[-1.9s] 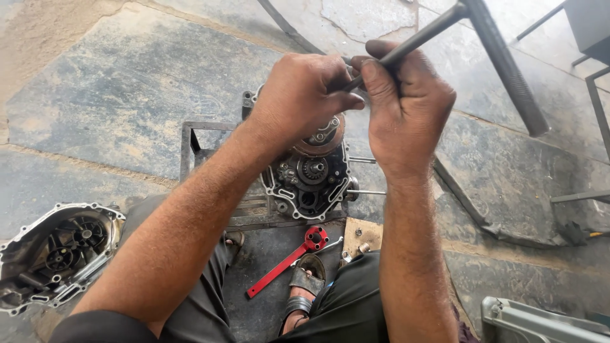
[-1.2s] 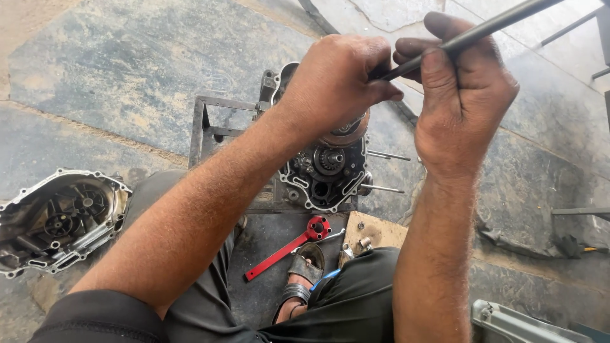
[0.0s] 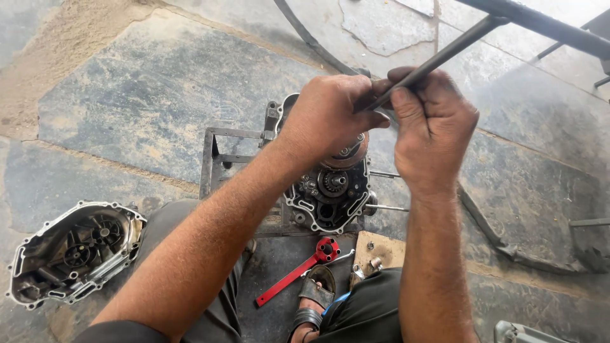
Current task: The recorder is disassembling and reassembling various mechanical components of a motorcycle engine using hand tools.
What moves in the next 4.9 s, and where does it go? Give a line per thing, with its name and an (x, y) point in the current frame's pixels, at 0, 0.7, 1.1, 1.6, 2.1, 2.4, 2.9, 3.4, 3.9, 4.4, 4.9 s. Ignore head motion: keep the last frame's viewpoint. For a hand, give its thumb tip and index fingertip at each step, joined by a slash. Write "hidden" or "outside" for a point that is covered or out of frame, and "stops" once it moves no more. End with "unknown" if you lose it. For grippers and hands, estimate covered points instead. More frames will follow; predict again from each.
metal T-handle socket wrench: (443, 56) (437, 68) (433, 74) (423, 76) (384, 84) (368, 70) (366, 50) (422, 52) (430, 65) (422, 73) (432, 73)
left hand: (388, 125)/(378, 98) (381, 128)/(365, 114) (380, 127)/(380, 104) (371, 124)/(375, 109) (359, 119)/(357, 109) (349, 118)/(350, 102) (349, 110)/(341, 114) (391, 120)/(382, 111) (384, 131)/(383, 111) (379, 134)/(373, 120) (386, 137)/(370, 120)
right hand: (395, 82)/(389, 77) (392, 82)/(402, 92) (391, 98)/(389, 88) (377, 90)/(386, 97) (371, 108)/(373, 91) (363, 99)/(364, 80) (353, 82)/(359, 85) (393, 89)/(393, 81) (391, 95)/(390, 88) (376, 95)/(393, 100) (389, 91)/(389, 88)

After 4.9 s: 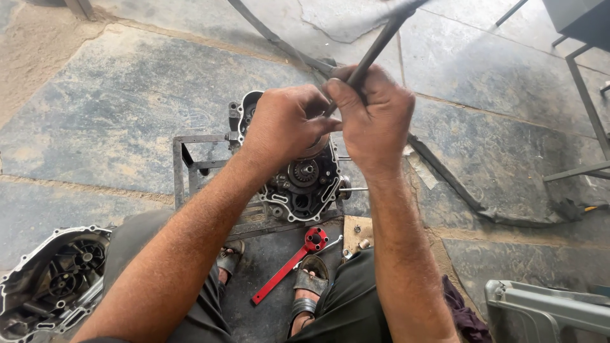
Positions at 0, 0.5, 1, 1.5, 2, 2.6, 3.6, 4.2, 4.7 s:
metal T-handle socket wrench: (370, 57) (357, 47) (369, 58) (403, 38) (397, 42) (389, 42) (383, 36) (392, 26) (375, 47)
left hand: (342, 125)/(325, 111) (336, 124)/(321, 114) (341, 124)/(326, 116) (357, 113)/(341, 103) (358, 114)/(344, 99) (349, 110)/(346, 103) (352, 117)/(343, 103) (344, 105)/(332, 94) (342, 106)/(332, 91)
right hand: (331, 81)/(331, 78) (328, 86)/(325, 73) (335, 72)/(342, 71) (364, 63)/(364, 50) (346, 66)/(363, 70) (344, 64)/(351, 71) (344, 66)/(352, 75) (347, 54)/(348, 49) (344, 60)/(339, 50)

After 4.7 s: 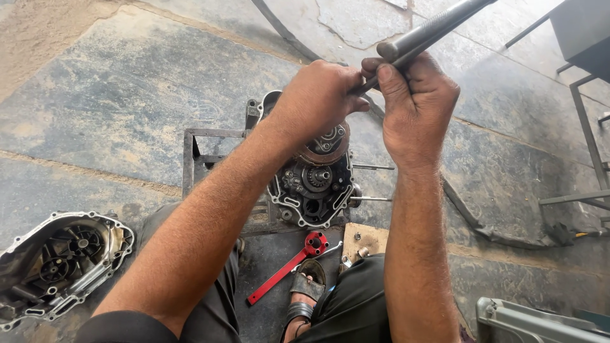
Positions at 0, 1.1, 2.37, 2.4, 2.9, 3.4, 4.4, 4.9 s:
metal T-handle socket wrench: (412, 53) (425, 45) (377, 51) (377, 51) (386, 49) (423, 58) (402, 87) (386, 90)
left hand: (367, 109)/(358, 93) (370, 105)/(365, 87) (355, 97)/(352, 96) (355, 99)/(353, 96) (350, 106)/(343, 106) (374, 124)/(362, 114) (362, 141)/(354, 111) (359, 137)/(353, 125)
right hand: (382, 63)/(377, 52) (379, 59)/(382, 57) (370, 77)/(375, 58) (371, 79)/(375, 57) (370, 69)/(377, 73) (386, 82)/(387, 73) (377, 107)/(365, 94) (364, 93)/(362, 98)

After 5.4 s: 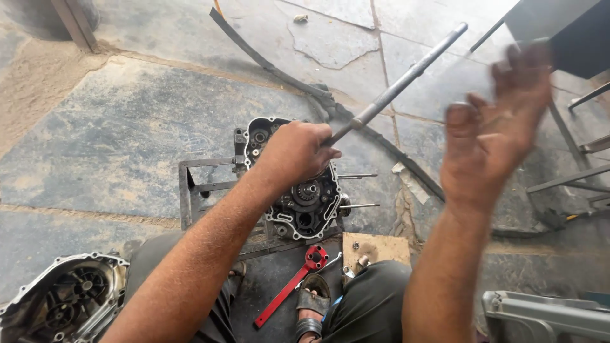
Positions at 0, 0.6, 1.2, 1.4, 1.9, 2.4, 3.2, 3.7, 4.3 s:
metal T-handle socket wrench: (351, 126) (378, 100) (363, 108) (366, 112) (374, 115) (367, 116) (365, 98) (343, 96) (364, 102)
left hand: (341, 155)/(322, 148) (344, 152)/(331, 139) (357, 138)/(351, 130) (359, 140)/(353, 137) (356, 142)/(351, 135) (356, 143)/(345, 143) (352, 125)/(347, 124) (347, 124)/(344, 123) (351, 127)/(346, 129)
right hand: (449, 106)/(512, 56) (441, 63)/(462, 106) (424, 97)/(403, 63) (428, 67)/(387, 25) (389, 128)/(389, 67) (367, 83)/(356, 45) (412, 29)/(385, 45) (352, 57)/(369, 80) (392, 89)/outside

